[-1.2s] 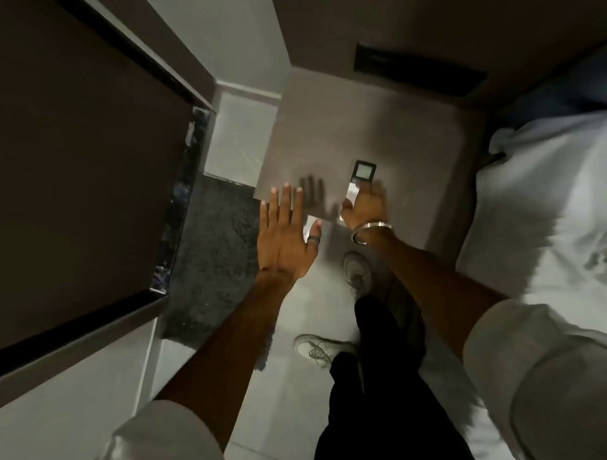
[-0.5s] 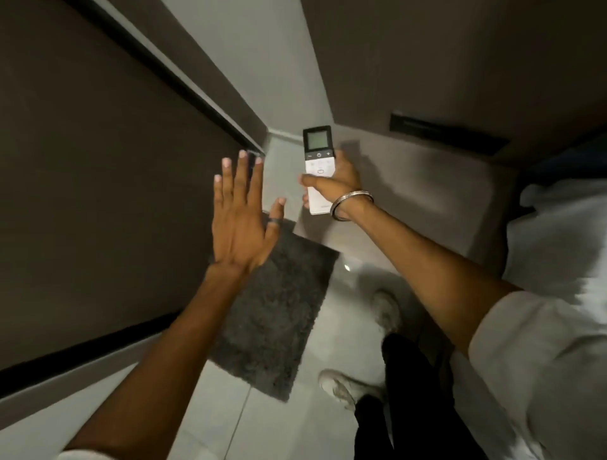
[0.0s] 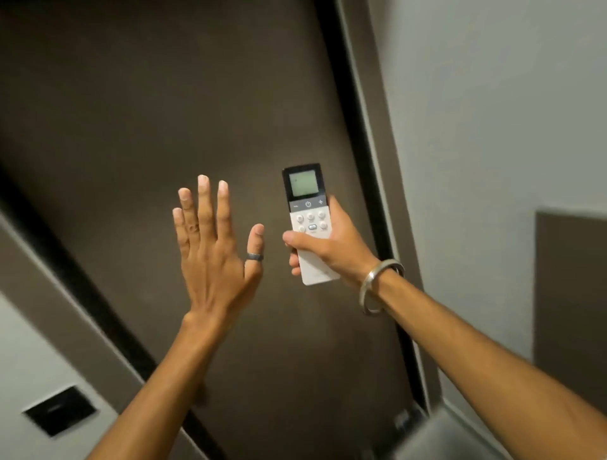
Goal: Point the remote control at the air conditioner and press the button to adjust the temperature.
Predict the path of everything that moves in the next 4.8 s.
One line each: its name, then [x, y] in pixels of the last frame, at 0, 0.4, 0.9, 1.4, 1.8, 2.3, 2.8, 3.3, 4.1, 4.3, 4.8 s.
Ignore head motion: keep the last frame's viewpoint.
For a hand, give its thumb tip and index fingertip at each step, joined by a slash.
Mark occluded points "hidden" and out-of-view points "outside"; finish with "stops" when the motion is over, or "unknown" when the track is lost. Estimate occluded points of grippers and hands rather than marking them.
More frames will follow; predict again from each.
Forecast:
white air conditioner remote control: [311, 224] [134, 100] [81, 74] [94, 76] [108, 86] [99, 84] [105, 88] [123, 100] [129, 98] [130, 96] [130, 103]
left hand: [253, 224]/[214, 184] [41, 132]/outside outside outside outside outside outside outside outside outside [2, 115]/outside
right hand: [286, 240]/[303, 216] [89, 95]/[111, 76] [46, 48]/[37, 36] [55, 55]/[57, 50] [69, 63]/[68, 53] [60, 58]/[58, 48] [65, 66]/[73, 60] [91, 35]/[97, 98] [111, 28]/[101, 82] [102, 25]/[109, 83] [98, 35]/[108, 90]

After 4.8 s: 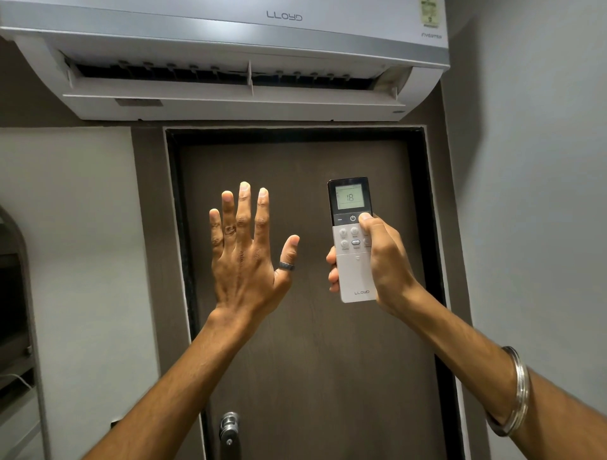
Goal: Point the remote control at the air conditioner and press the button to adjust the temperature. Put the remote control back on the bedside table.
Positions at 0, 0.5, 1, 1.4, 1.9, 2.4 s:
white air conditioner remote control: [354, 240] [352, 240] [348, 240] [352, 242] outside outside
left hand: [291, 232]/[257, 188] [291, 234]/[257, 192] [290, 234]/[257, 192] [297, 238]/[265, 197] outside/[375, 418] outside
right hand: [360, 216]/[339, 229] [358, 216]/[338, 231] [356, 218]/[337, 231] [332, 230]/[337, 233] outside/[442, 459] outside

